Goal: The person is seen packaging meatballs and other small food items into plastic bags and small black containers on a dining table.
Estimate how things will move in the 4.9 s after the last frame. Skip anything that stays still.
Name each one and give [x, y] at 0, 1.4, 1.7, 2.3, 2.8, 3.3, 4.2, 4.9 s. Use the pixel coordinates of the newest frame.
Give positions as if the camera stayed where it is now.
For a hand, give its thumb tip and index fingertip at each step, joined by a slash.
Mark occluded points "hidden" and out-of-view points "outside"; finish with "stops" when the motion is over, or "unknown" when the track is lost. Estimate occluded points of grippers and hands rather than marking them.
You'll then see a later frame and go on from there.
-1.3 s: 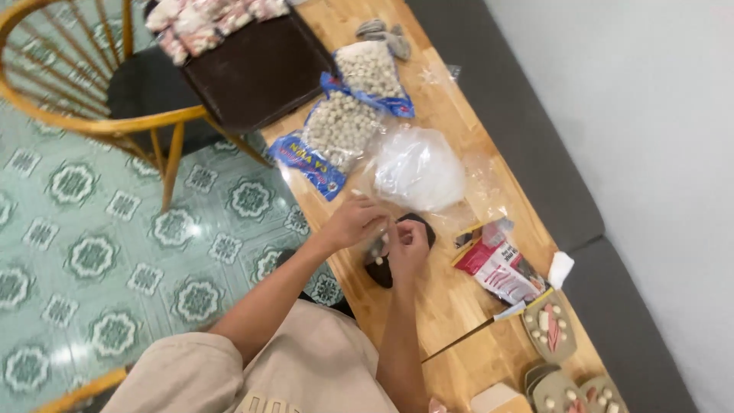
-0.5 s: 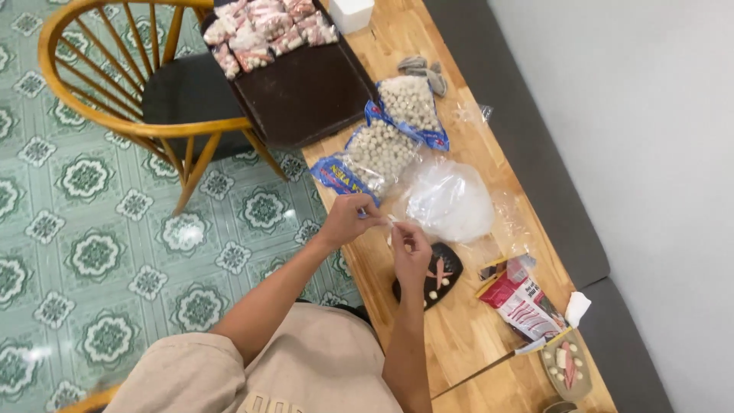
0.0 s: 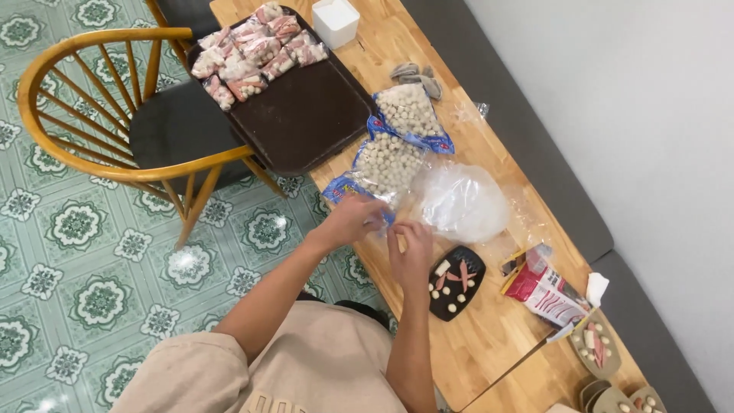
small clear plastic bag: [383, 220] [437, 262] [435, 262] [433, 257] [439, 258] [427, 248] [414, 262] [430, 263]
long pink sausage strip: [463, 274] [463, 274] [463, 274] [462, 260] [476, 259] hidden hidden hidden
left hand: [379, 225]/[386, 212] [434, 246]/[429, 243] [432, 246]/[425, 246] [427, 244]/[422, 241] [438, 244]/[434, 243] [422, 237]/[422, 232] [411, 254]/[416, 255] [425, 260]/[418, 256]
right hand: [388, 231]/[392, 230] [443, 264]/[448, 263] [445, 264]/[450, 267] [452, 263]/[454, 266] [451, 256]/[454, 255] [442, 253]/[441, 248] [420, 260]/[425, 253] [436, 262]/[443, 254]

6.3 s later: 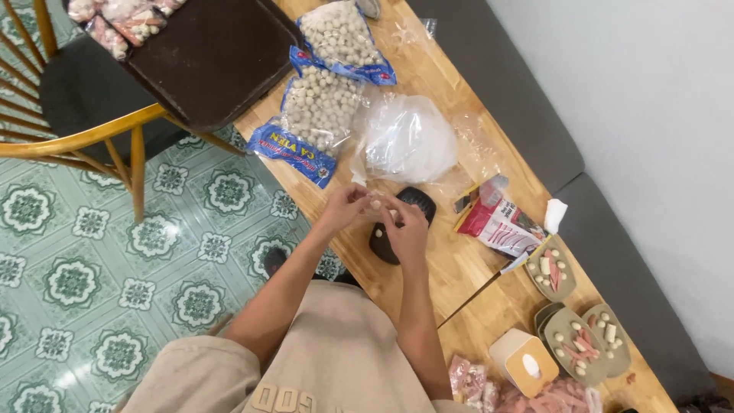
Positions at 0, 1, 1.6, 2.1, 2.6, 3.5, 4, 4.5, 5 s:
small clear plastic bag: [376, 208] [368, 206] [376, 204] [376, 206] [374, 212] [389, 222] stops
small white meatball: [426, 225] [426, 225] [426, 225] [426, 225] [426, 225] [426, 225] [415, 230] [406, 234] [407, 228]
small white meatball: [416, 239] [416, 239] hidden hidden hidden [399, 230] [409, 220] hidden hidden
small white meatball: [378, 233] [379, 233] [402, 204] hidden hidden hidden hidden hidden hidden
left hand: [371, 196]/[369, 196] [357, 197]/[358, 194] [362, 197]/[362, 195] [364, 201]/[363, 196] [359, 205]/[358, 203] [378, 219]/[376, 216] [377, 217]/[375, 214] stops
right hand: [382, 209]/[386, 197] [382, 239]/[383, 232] [397, 207]/[398, 211] [396, 216]/[402, 216] [392, 218]/[398, 217] [388, 249]/[392, 238] [408, 224]/[415, 219] [411, 222]/[414, 219] [401, 228]/[410, 223]

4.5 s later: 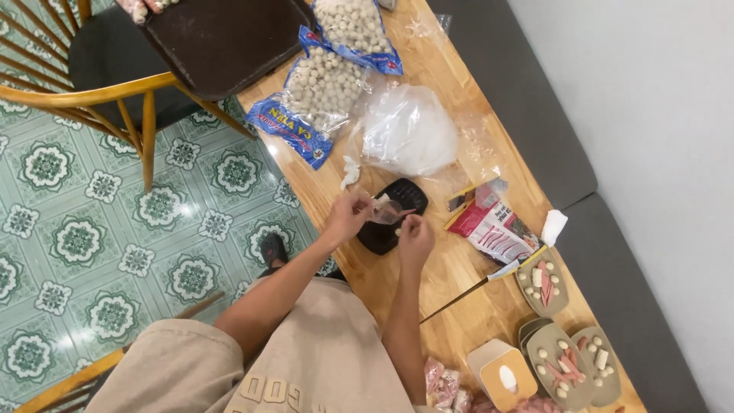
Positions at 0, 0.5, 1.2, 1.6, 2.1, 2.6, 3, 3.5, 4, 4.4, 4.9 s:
small clear plastic bag: [385, 211] [382, 212] [382, 209] [381, 212] [383, 208] [372, 202] [372, 201] [374, 199] [373, 198] [374, 201] [377, 202]
pink sausage strip: [399, 216] [399, 216] [399, 216] [399, 216] [399, 216] [399, 216] [399, 216] [386, 194] [375, 195] [370, 202] [372, 203]
small white meatball: [399, 232] [400, 225] hidden hidden [399, 208] hidden hidden hidden hidden hidden hidden
right hand: [406, 220]/[410, 218] [394, 224]/[403, 220] [398, 226]/[407, 218] [394, 223]/[399, 217] [396, 210]/[403, 204] [375, 220]/[383, 221] [410, 209]/[417, 201] [396, 202]/[395, 192] [384, 199]/[389, 184] [387, 215]/[395, 206] [358, 220]/[376, 206]

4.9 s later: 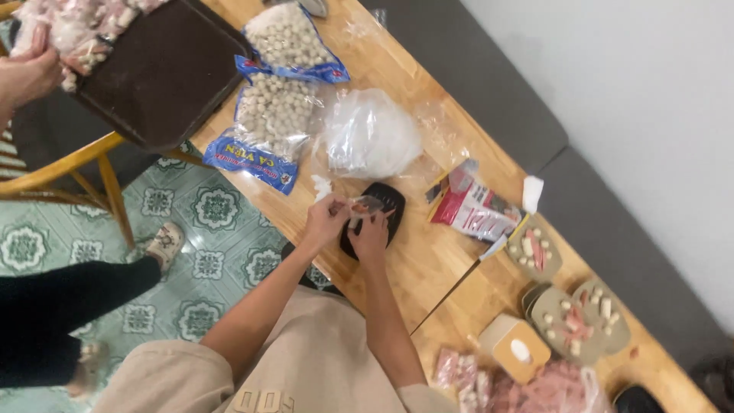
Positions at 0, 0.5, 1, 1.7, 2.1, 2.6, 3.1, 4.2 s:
small clear plastic bag: [362, 208] [352, 196] [350, 197] [362, 201] [360, 206] [354, 200] [356, 199] [355, 206]
white cylindrical fish cake: [371, 205] [372, 194] [342, 193] hidden hidden hidden hidden hidden
left hand: [346, 207]/[345, 202] [339, 194]/[338, 192] [337, 193]/[337, 190] [345, 202]/[345, 197] [343, 207]/[343, 203] [341, 201]/[340, 199] [343, 200]/[343, 197] [347, 201]/[343, 200]
right hand: [350, 229]/[363, 211] [378, 204]/[379, 196] [371, 196]/[369, 200] [369, 222]/[377, 213] [373, 221]/[374, 216] [385, 203]/[387, 191] [377, 195]/[375, 190] [369, 213]/[372, 210]

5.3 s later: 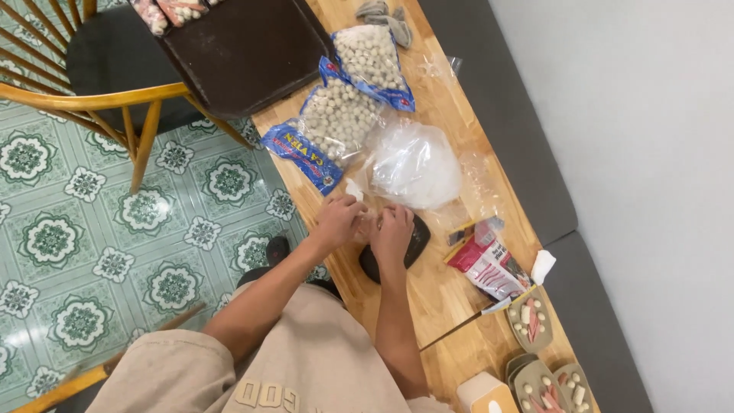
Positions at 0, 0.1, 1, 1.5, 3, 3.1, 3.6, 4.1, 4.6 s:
small clear plastic bag: [364, 224] [357, 219] [262, 131] [240, 104] [200, 39] [206, 42] [219, 59] [231, 37] [178, 19]
left hand: [359, 218]/[364, 210] [358, 217]/[354, 199] [257, 125]/[258, 115] [238, 95]/[235, 89] [190, 18]/[195, 13] [190, 26]/[198, 19] [209, 79]/[231, 39] [226, 45]/[237, 45] [174, 27]/[181, 26]
right hand: [374, 217]/[380, 216] [372, 209]/[378, 210] [270, 134]/[273, 125] [253, 109]/[245, 95] [220, 47]/[222, 45] [227, 48]/[226, 45] [230, 52]/[230, 48] [245, 26]/[257, 18] [171, 11]/[174, 14]

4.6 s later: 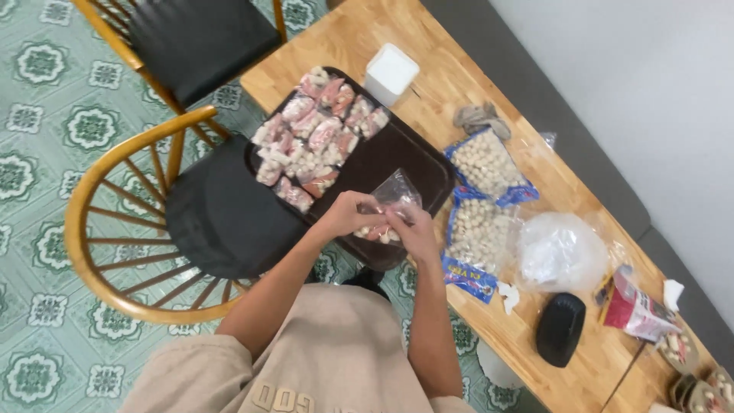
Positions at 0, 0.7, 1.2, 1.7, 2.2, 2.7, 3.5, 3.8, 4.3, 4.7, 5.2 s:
small clear plastic bag: [387, 213] [440, 236] [454, 230] [432, 204] [411, 188] [396, 180] [411, 185] [393, 206] [369, 217] [365, 214] [361, 213]
left hand: [381, 220]/[379, 214] [432, 234]/[445, 220] [443, 213]/[444, 214] [422, 180]/[430, 188] [408, 199]/[401, 174] [388, 192]/[397, 164] [408, 192]/[400, 201] [393, 211]/[392, 221] [366, 226]/[366, 226] [363, 223]/[352, 231] [370, 226]/[367, 225]
right hand: [388, 214]/[385, 212] [447, 229]/[447, 223] [471, 221]/[463, 219] [444, 207]/[445, 212] [422, 195]/[430, 198] [404, 194]/[415, 185] [423, 185]/[416, 183] [405, 188]/[398, 198] [371, 216]/[371, 199] [375, 213]/[373, 205] [386, 227]/[386, 206]

